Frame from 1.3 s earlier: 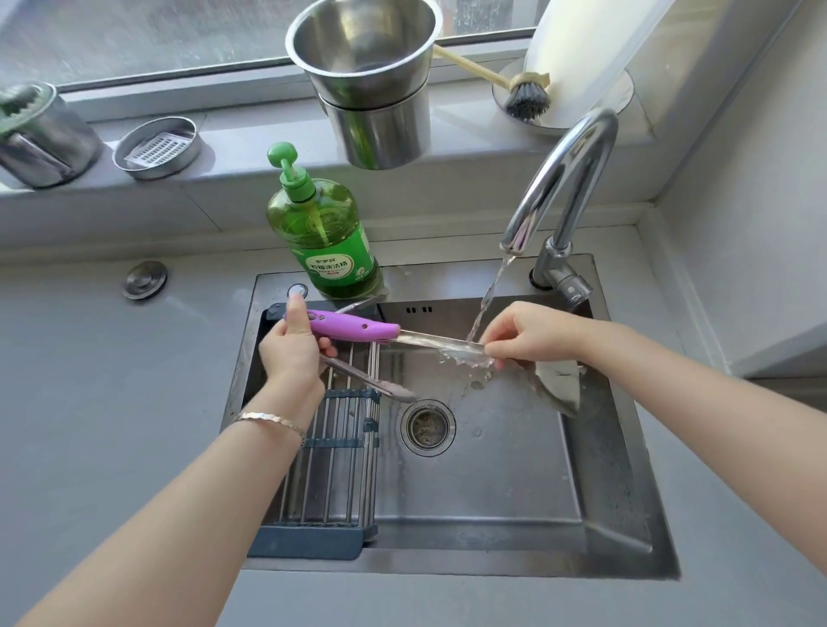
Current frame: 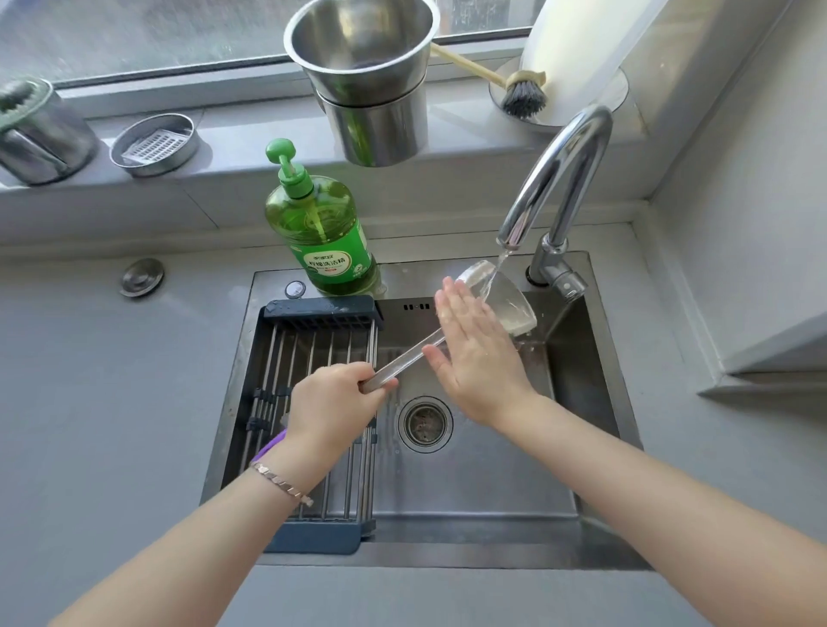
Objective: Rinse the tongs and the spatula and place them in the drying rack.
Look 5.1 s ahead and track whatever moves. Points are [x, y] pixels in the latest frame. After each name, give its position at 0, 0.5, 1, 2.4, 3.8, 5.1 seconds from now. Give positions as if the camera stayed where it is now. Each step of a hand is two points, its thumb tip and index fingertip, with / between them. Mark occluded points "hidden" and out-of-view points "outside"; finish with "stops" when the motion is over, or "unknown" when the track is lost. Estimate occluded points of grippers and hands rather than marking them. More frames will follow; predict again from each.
metal spatula with purple handle: [398, 367] [391, 392] [413, 402] [430, 377] [496, 362] [450, 361]
metal tongs: hidden hidden [298, 387] hidden [457, 394] hidden
left hand: [393, 371]/[369, 394] [376, 396]/[364, 407] [397, 451]/[377, 426] [434, 394]/[400, 409] [518, 320]/[503, 323] [484, 303]/[477, 312]
right hand: [425, 338]/[441, 286] [470, 309]/[500, 284] [509, 355]/[535, 332] [504, 348]/[536, 337] [487, 391]/[465, 413] [537, 308]/[533, 292]

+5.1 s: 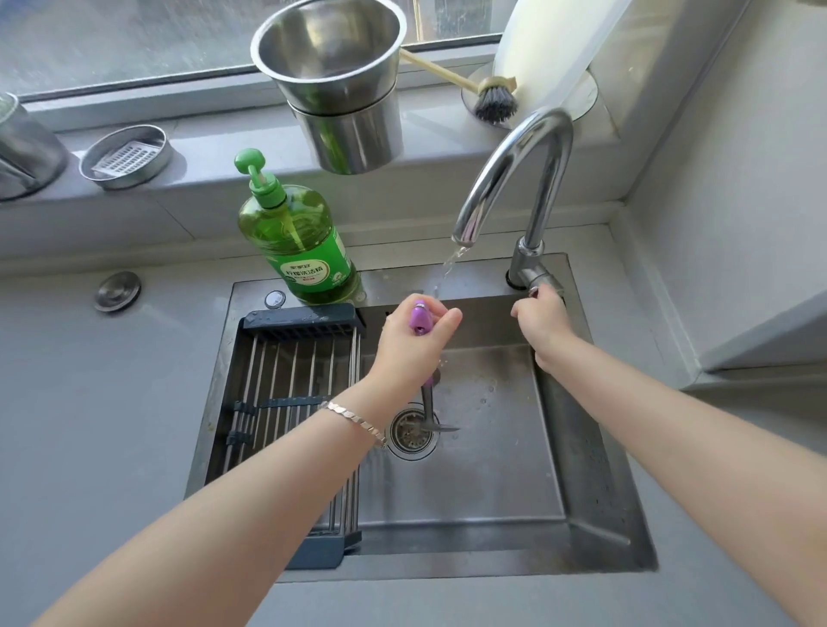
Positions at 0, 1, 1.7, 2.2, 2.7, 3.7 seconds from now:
metal spatula with purple handle: [425, 368] [520, 450] [521, 465] [444, 444] [381, 442] [302, 449]
metal tongs: hidden [410, 415] [393, 437] [278, 416] [281, 455] [268, 489]
left hand: [458, 308]/[450, 318] [451, 462]/[438, 445] [419, 461]/[422, 437] [306, 462]/[299, 405] [303, 489]/[303, 459] [240, 462]/[253, 430]
right hand: [515, 311]/[511, 296] [511, 464]/[518, 473] [525, 495]/[526, 486] [442, 474]/[447, 440] [373, 471]/[382, 442] [315, 448]/[322, 443]

